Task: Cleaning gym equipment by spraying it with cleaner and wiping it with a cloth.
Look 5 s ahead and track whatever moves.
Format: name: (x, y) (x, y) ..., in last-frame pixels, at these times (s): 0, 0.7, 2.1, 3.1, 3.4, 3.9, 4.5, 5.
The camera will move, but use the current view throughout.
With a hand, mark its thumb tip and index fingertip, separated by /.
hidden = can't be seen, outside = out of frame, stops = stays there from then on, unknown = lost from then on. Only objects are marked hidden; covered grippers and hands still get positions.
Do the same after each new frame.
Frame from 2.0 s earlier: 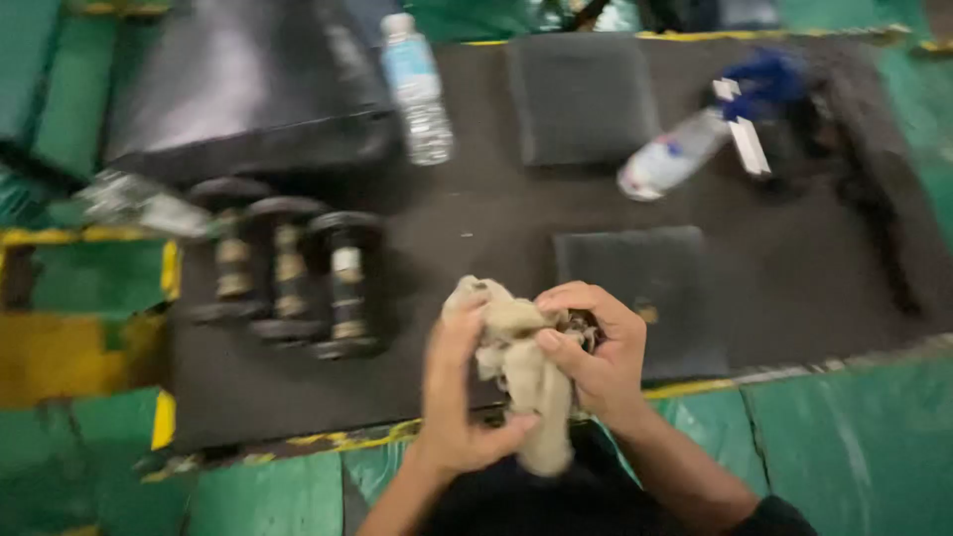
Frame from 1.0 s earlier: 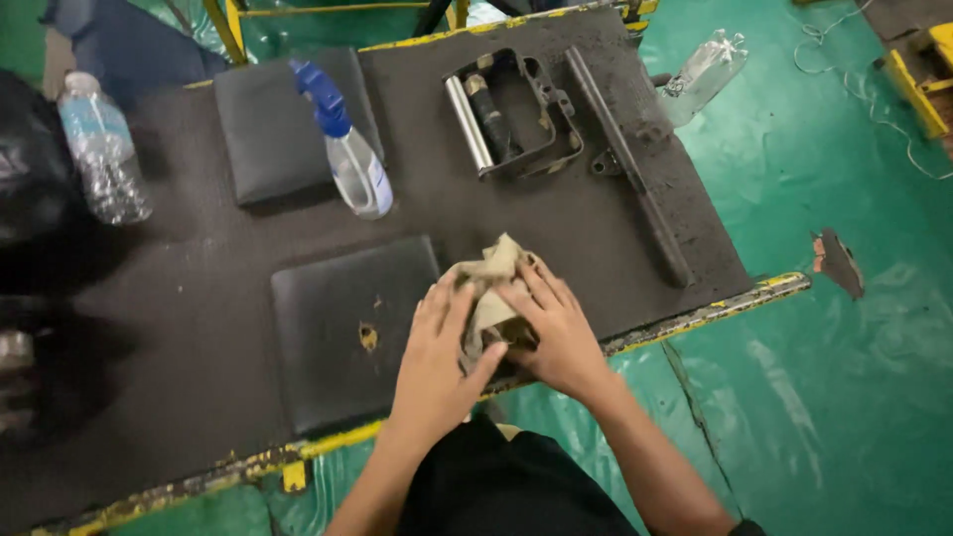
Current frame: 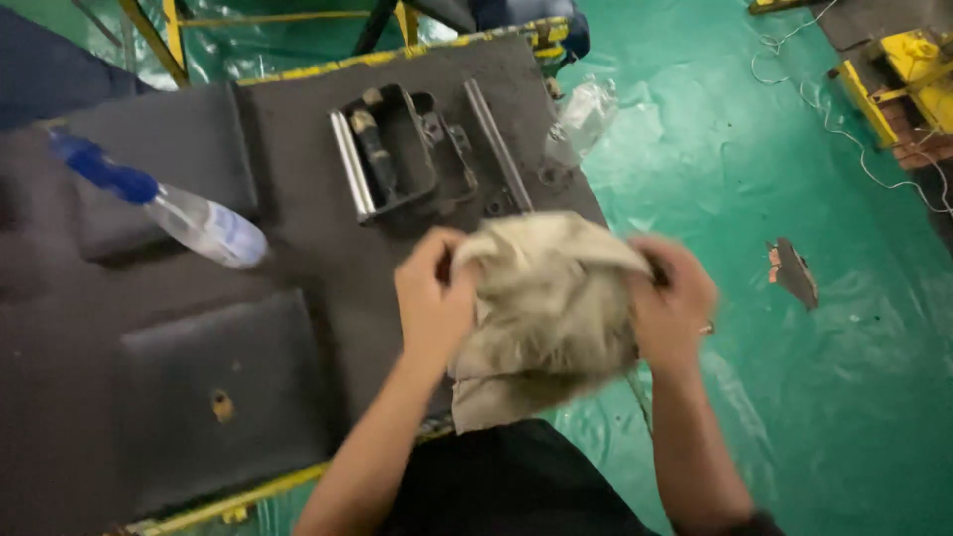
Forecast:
beige cleaning cloth: (545, 313) (544, 318) hidden (523, 334) (542, 329) (517, 337) (420, 343) (549, 320)
dark straight metal bar attachment: (514, 186) (514, 186) (391, 328) (447, 300) stops
clear spray bottle with blue trigger: (179, 213) (179, 213) (179, 213) (179, 213) (202, 198) (287, 394) (315, 409) (339, 388)
left hand: (474, 259)/(474, 256) (507, 332)/(489, 307) (345, 319)/(361, 338) (200, 212)/(10, 172) (200, 171)/(119, 115) (316, 333)/(341, 324) (343, 344)/(366, 313) (369, 313)/(384, 315)
right hand: (632, 263)/(637, 243) (563, 287)/(572, 260) unknown

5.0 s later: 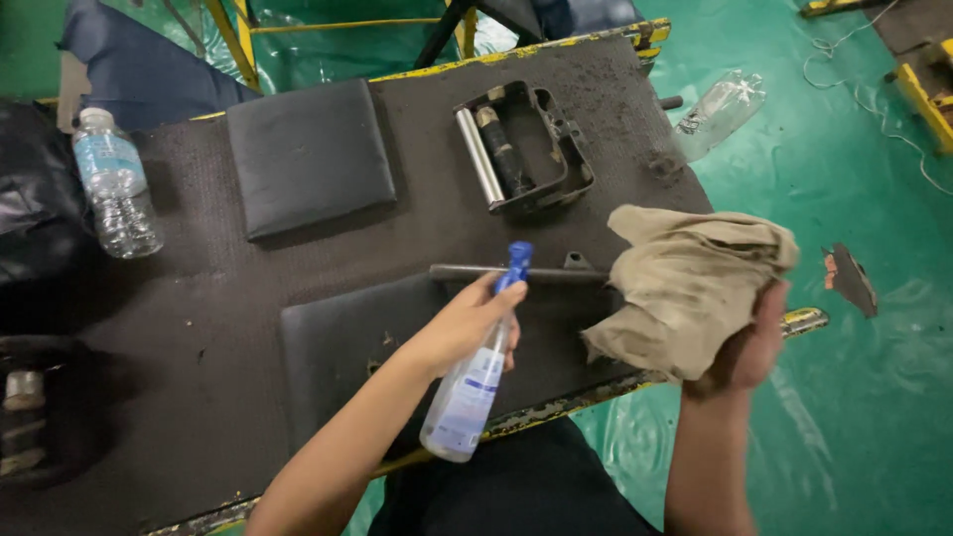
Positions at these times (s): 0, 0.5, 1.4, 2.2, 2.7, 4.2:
beige cleaning cloth: (692, 290) (723, 304) (463, 256) (478, 286) (518, 293) (438, 258)
dark straight metal bar attachment: (576, 275) (576, 275) (576, 275) (576, 275) hidden (563, 327)
clear spray bottle with blue trigger: (476, 360) (482, 360) (327, 209) (328, 199) stops
left hand: (520, 286)/(521, 290) (534, 288)/(524, 304) (338, 187)/(280, 141) (354, 208)/(248, 163) (552, 353)/(447, 224) (425, 260)/(459, 239)
right hand: (786, 283)/(738, 233) (828, 309)/(782, 255) (451, 290)/(446, 235) (415, 269)/(458, 276) (510, 261)/(533, 248) (600, 350)/(614, 362)

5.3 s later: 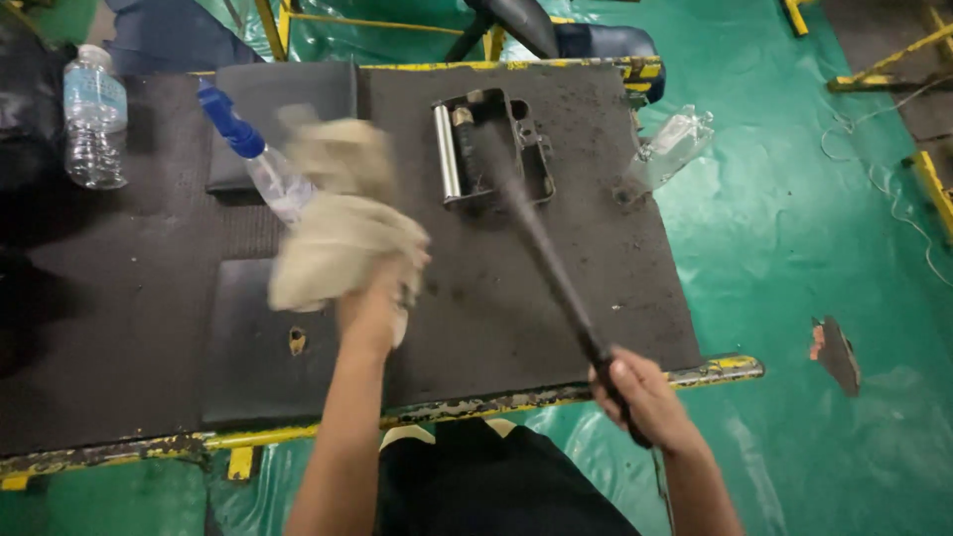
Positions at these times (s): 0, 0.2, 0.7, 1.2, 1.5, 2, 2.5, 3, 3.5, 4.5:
beige cleaning cloth: (345, 235) (464, 280) (382, 238) (401, 275) (374, 210) (483, 206) (554, 153) (592, 121) (580, 171) (512, 247)
dark straight metal bar attachment: (558, 280) (526, 275) (422, 296) (419, 320) (398, 299) (506, 279) (548, 236) (502, 267) (504, 267) (530, 235)
left hand: (398, 265)/(400, 243) (474, 324)/(477, 300) (394, 220)/(399, 209) (408, 284)/(426, 257) (396, 204)/(411, 191) (511, 210)/(511, 181) (506, 306)/(463, 232) (428, 367)/(427, 385) (420, 371)/(417, 364) (448, 365)/(424, 354)
right hand: (611, 363)/(592, 381) (575, 358)/(562, 372) (480, 405)/(489, 421) (468, 401)/(445, 423) (482, 348)/(463, 312) (525, 233)/(501, 212) (580, 189)/(549, 164) (606, 133)/(581, 106) (623, 152)/(597, 116) (584, 212)/(545, 213)

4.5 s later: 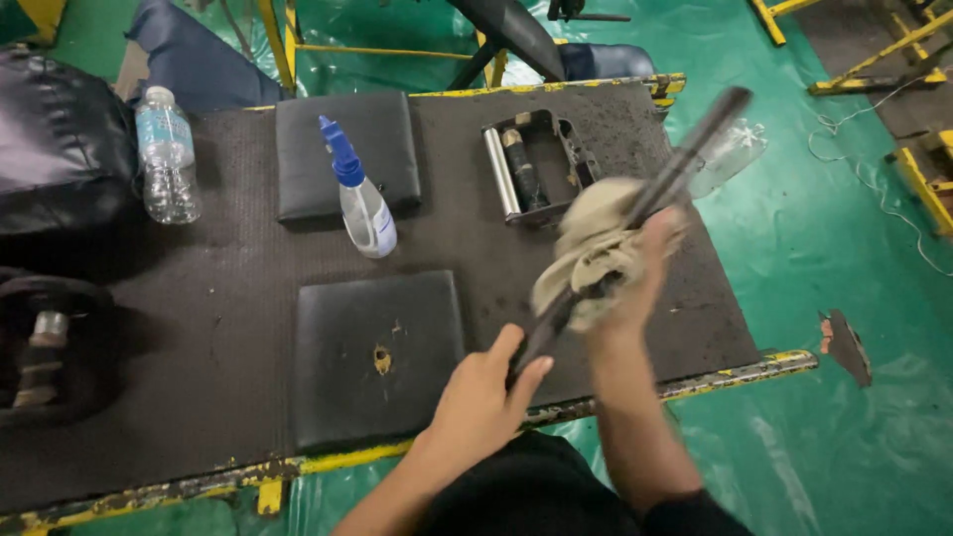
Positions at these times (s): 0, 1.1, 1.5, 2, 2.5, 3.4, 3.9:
beige cleaning cloth: (603, 250) (693, 213) (529, 322) (552, 308) (684, 250) (538, 381) (503, 435)
dark straight metal bar attachment: (625, 238) (595, 298) (560, 268) (575, 279) (594, 314) (586, 288) (446, 312)
left hand: (546, 367)/(518, 358) (487, 408)/(470, 403) (471, 389)/(464, 375) (467, 398)/(468, 381) (466, 418)/(479, 403) (481, 396)/(492, 390) (407, 304)/(458, 328)
right hand: (681, 215)/(635, 217) (609, 238)/(585, 223) (562, 304)/(554, 273) (562, 332)/(561, 303) (641, 269)/(587, 255) (586, 329)/(527, 334) (506, 371)/(493, 372)

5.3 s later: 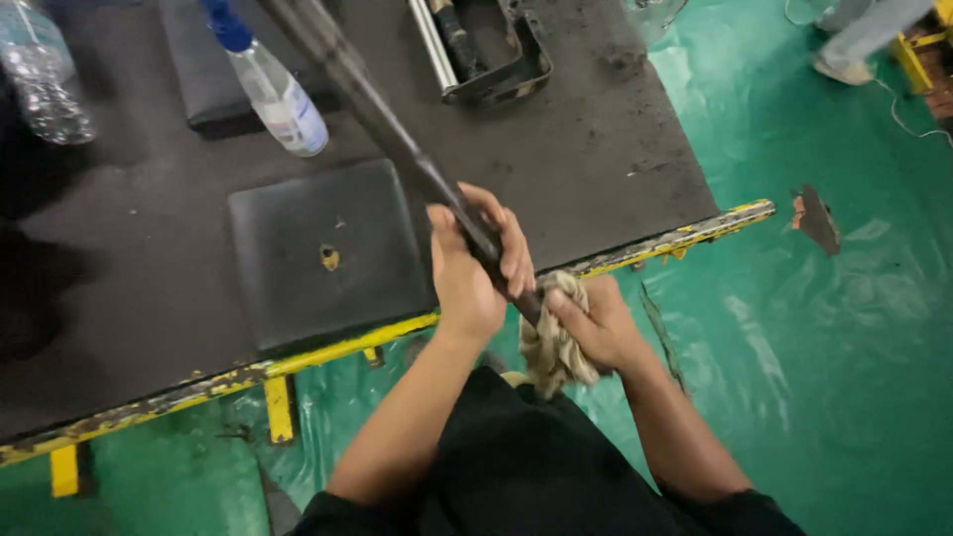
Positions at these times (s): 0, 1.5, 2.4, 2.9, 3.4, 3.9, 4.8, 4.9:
beige cleaning cloth: (558, 335) (465, 245) (515, 178) (580, 206) (493, 259) (483, 212) (592, 155) (615, 129)
dark straight metal bar attachment: (439, 186) (487, 148) (516, 163) (528, 171) (499, 161) (445, 147) (497, 172) (523, 190)
left hand: (425, 213)/(498, 221) (418, 291)/(432, 320) (419, 309)/(424, 338) (418, 314)/(430, 346) (415, 316)/(436, 344) (418, 308)/(441, 335) (432, 319)/(430, 331) (438, 331)/(427, 333)
right hand: (552, 298)/(547, 309) (522, 188)/(472, 185) (582, 140)/(511, 101) (599, 181)/(595, 172) (492, 219)/(488, 222) (499, 154)/(454, 131) (621, 156)/(617, 122) (616, 143)/(612, 110)

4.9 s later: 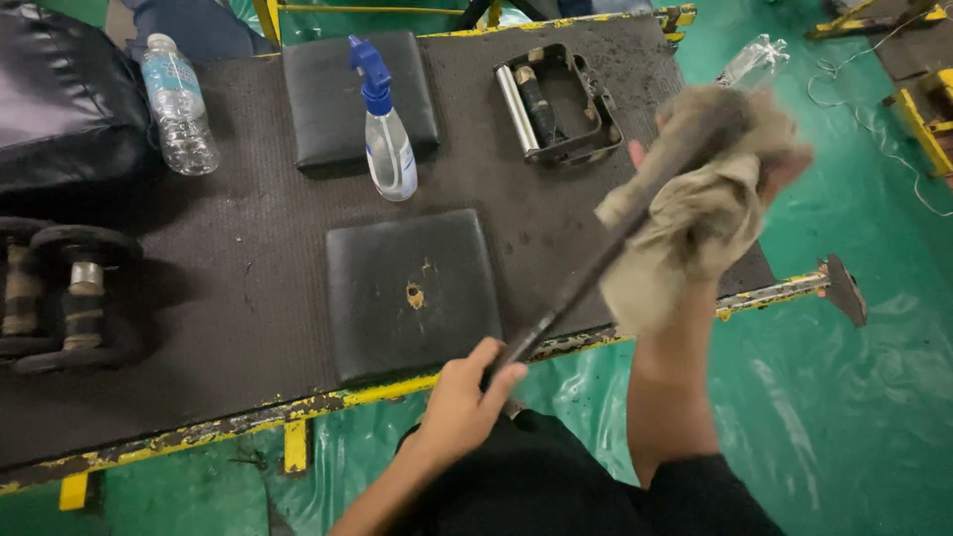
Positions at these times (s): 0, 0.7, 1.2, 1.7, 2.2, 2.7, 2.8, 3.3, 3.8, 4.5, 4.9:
beige cleaning cloth: (697, 201) (700, 210) (710, 228) (680, 231) (635, 215) (557, 305) (575, 310) (610, 374) (715, 321) (640, 389) (678, 311)
dark straight metal bar attachment: (610, 246) (615, 267) (617, 289) (605, 277) (581, 275) (577, 227) (582, 230) (553, 305) (568, 334) (554, 347) (537, 333)
left hand: (520, 367)/(504, 368) (519, 376)/(506, 365) (523, 392)/(504, 377) (536, 377)/(519, 367) (526, 380)/(510, 367) (534, 370)/(508, 343) (530, 354)/(509, 332) (539, 229)/(546, 272) (450, 277)/(521, 293) (430, 304)/(513, 314) (393, 266)/(476, 289)
right hand: (700, 213)/(693, 184) (772, 148)/(729, 114) (777, 158)/(731, 156) (679, 191)/(649, 188) (623, 179)/(623, 164) (540, 277)/(535, 256) (564, 277)/(566, 258) (585, 383)/(568, 347) (707, 309)/(667, 290) (628, 418)/(612, 383) (670, 353)/(651, 330)

